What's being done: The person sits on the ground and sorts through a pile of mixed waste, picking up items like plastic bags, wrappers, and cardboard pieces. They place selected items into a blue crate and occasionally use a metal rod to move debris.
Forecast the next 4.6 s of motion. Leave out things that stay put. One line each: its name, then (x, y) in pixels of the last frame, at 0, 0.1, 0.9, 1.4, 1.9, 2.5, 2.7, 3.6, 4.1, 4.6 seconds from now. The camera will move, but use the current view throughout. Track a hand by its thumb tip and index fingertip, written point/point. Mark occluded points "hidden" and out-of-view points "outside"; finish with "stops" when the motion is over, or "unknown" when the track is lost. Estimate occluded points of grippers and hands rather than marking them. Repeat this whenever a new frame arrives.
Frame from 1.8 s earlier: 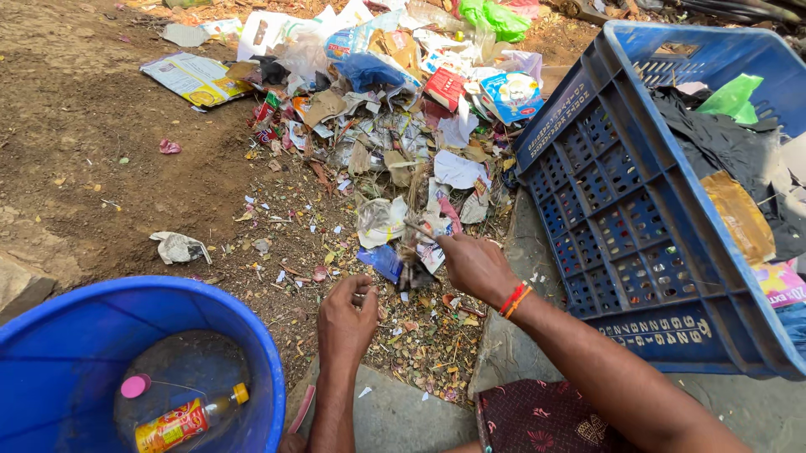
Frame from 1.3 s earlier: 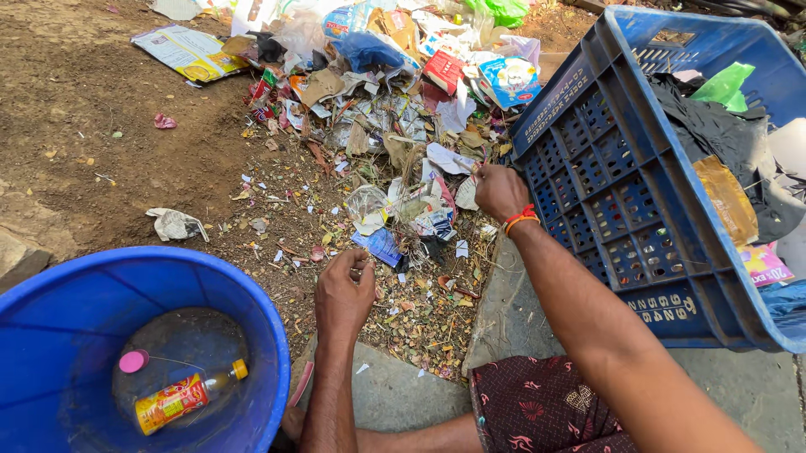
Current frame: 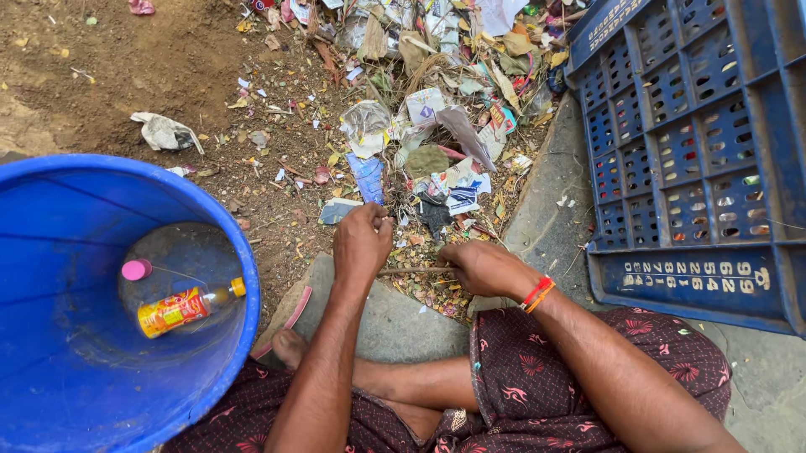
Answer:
thin metal rod: (422, 271) (424, 272) (420, 273) (416, 268) (427, 264) (442, 260) (434, 264) (428, 260) (423, 261) (422, 242)
small bunch of dry twigs: hidden hidden (357, 163) outside outside outside outside outside outside hidden
crumpled white paper sheet: (463, 135) (463, 135) (463, 135) (463, 135) (463, 135) (463, 135) (463, 135) (464, 149) outside outside
left hand: (390, 219)/(382, 216) (395, 217)/(382, 213) (367, 187)/(362, 184) (598, 23)/(572, 11) outside (416, 191)/(414, 186) (461, 143)/(463, 136) (466, 125)/(465, 123) outside (787, 177)/(791, 154)
right hand: (454, 271)/(445, 265) (457, 274)/(446, 266) (467, 267)/(449, 262) (460, 262)/(442, 257) (459, 257)/(441, 247) (481, 250)/(462, 245) (478, 250)/(460, 246) (469, 250)/(453, 247) (467, 249)/(452, 247) (462, 236)/(448, 231)

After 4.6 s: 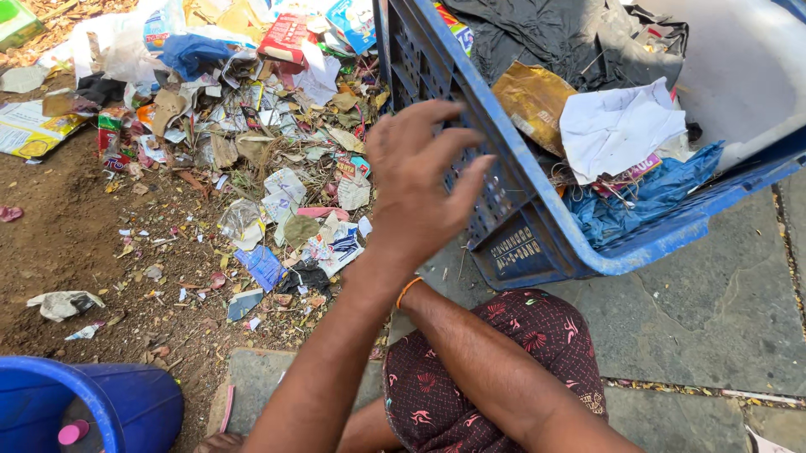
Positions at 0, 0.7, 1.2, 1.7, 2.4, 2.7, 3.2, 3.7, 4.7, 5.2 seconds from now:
thin metal rod: (317, 312) (297, 290) (259, 288) (225, 297) (257, 327) (265, 349) (271, 331) (250, 327) (266, 320) (262, 313)
black plastic scrap: (306, 278) (306, 278) (306, 278) (303, 282) (375, 217) (567, 52) (693, 70) (679, 111) stops
white wrapper with dark blue print: (340, 249) (340, 249) (340, 249) (340, 249) (340, 249) (340, 249) (340, 249) (340, 249) (340, 249) (331, 284)
left hand: (483, 171)/(474, 153) (306, 332)/(308, 326) (286, 306)/(284, 312) (247, 317)/(247, 321) (268, 334)/(260, 336) (274, 363)/(260, 363) (278, 341)/(269, 337) (260, 340)/(251, 340) (272, 333)/(263, 334) (270, 330)/(263, 332)
right hand: (353, 290)/(340, 290) (335, 295)/(327, 290) (327, 316)/(323, 304) (312, 280)/(321, 265) (393, 208)/(393, 204) (606, 64)/(610, 58) (697, 106)/(741, 74) (377, 260)/(379, 250) (380, 258)/(372, 256) (363, 281)/(369, 267)

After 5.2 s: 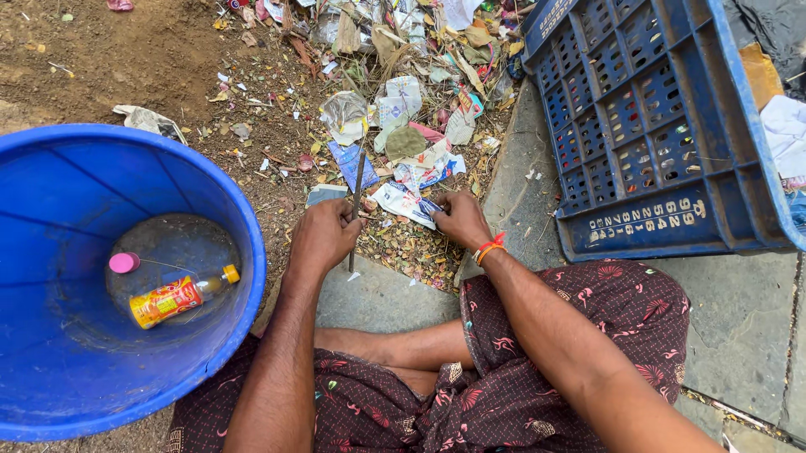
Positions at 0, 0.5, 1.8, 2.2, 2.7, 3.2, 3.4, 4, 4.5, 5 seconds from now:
thin metal rod: (356, 204) (350, 208) (354, 217) (357, 212) (359, 214) (357, 213) (355, 215) (355, 215) (353, 220) (348, 212)
white wrapper with dark blue print: (407, 205) (421, 196) outside hidden hidden hidden hidden hidden hidden hidden
white wrapper with red and blue print: (429, 167) (429, 167) (429, 167) (425, 175) (425, 202) (421, 205) (432, 205) outside outside hidden
right hand: (434, 214)/(441, 204) (445, 208)/(448, 208) (508, 184)/(508, 178) (452, 187)/(453, 164) (450, 176)/(455, 177) (439, 212)/(446, 212) (445, 204)/(451, 209) outside (667, 141)/(674, 142) (414, 215)/(415, 192)

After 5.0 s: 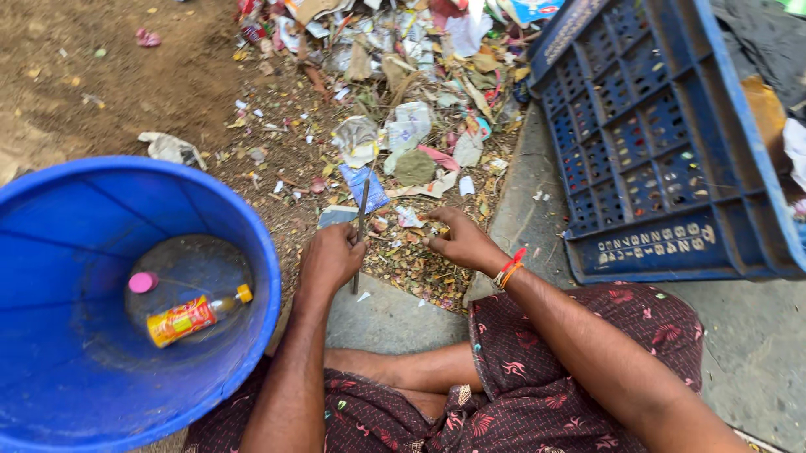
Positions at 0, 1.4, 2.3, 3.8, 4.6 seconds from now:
thin metal rod: (360, 232) (348, 223) (346, 227) (384, 220) (448, 141)
blue and orange packet: (365, 187) (373, 185) (430, 192) outside outside
left hand: (364, 243)/(352, 243) (353, 225)/(344, 232) (354, 230)/(341, 234) (389, 235)/(389, 240) (368, 217)/(370, 220)
right hand: (426, 234)/(427, 212) (386, 197)/(400, 200) (450, 201)/(453, 207) (389, 260)/(386, 257) (455, 153)/(454, 148)

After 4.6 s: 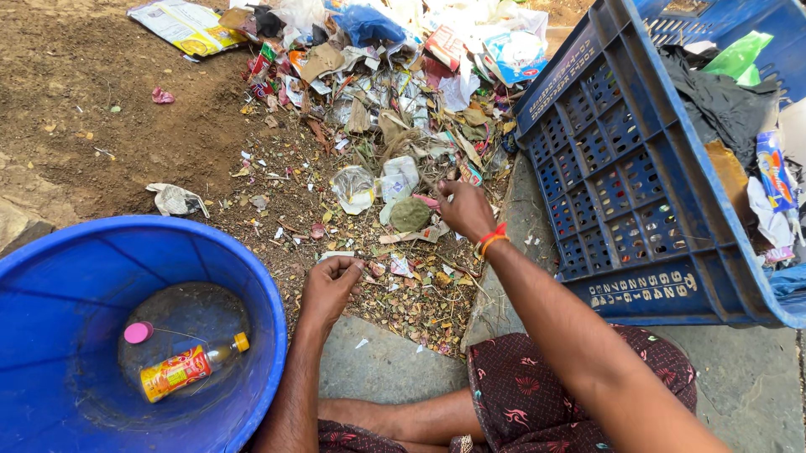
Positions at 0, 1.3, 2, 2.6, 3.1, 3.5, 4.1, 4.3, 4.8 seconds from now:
thin metal rod: (437, 189) (440, 270) (459, 269) (498, 274) (459, 299) (396, 311) (362, 283) stops
tangle of dry fibres and twigs: (405, 142) (405, 142) (405, 142) (405, 142) (405, 142) (405, 142) (404, 237) (402, 238) (437, 184)
left hand: (361, 264)/(362, 266) (351, 283)/(349, 285) outside outside (454, 408)/(427, 406) (407, 315)/(409, 325) (379, 294)/(375, 305) (383, 293)/(377, 304) (386, 297)/(381, 306)
right hand: (444, 201)/(443, 195) (467, 285)/(462, 275) (491, 292)/(483, 277) (516, 296)/(514, 277) (474, 311)/(461, 300) (418, 338)/(411, 336) (409, 250)/(415, 227) (407, 246)/(412, 232) (459, 192)/(457, 181)

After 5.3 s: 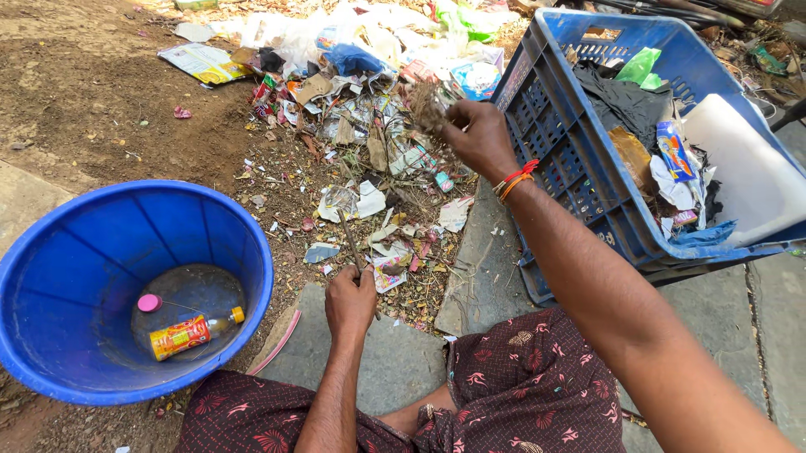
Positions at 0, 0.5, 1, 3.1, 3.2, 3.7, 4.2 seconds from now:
thin metal rod: (354, 258) (349, 260) (350, 258) (369, 280) (370, 278) (367, 260) (365, 247)
tangle of dry fibres and twigs: (427, 108) (398, 276) (423, 288) hidden (718, 143) (694, 166) (685, 164)
left hand: (369, 267)/(365, 280) (361, 268)/(357, 280) (364, 267)/(359, 279) (381, 279)/(371, 294) (381, 279)/(373, 294) (374, 271)/(373, 283) (371, 264)/(372, 277)
right hand: (444, 126)/(451, 125) (420, 274)/(418, 267) (428, 273)/(436, 272) unknown

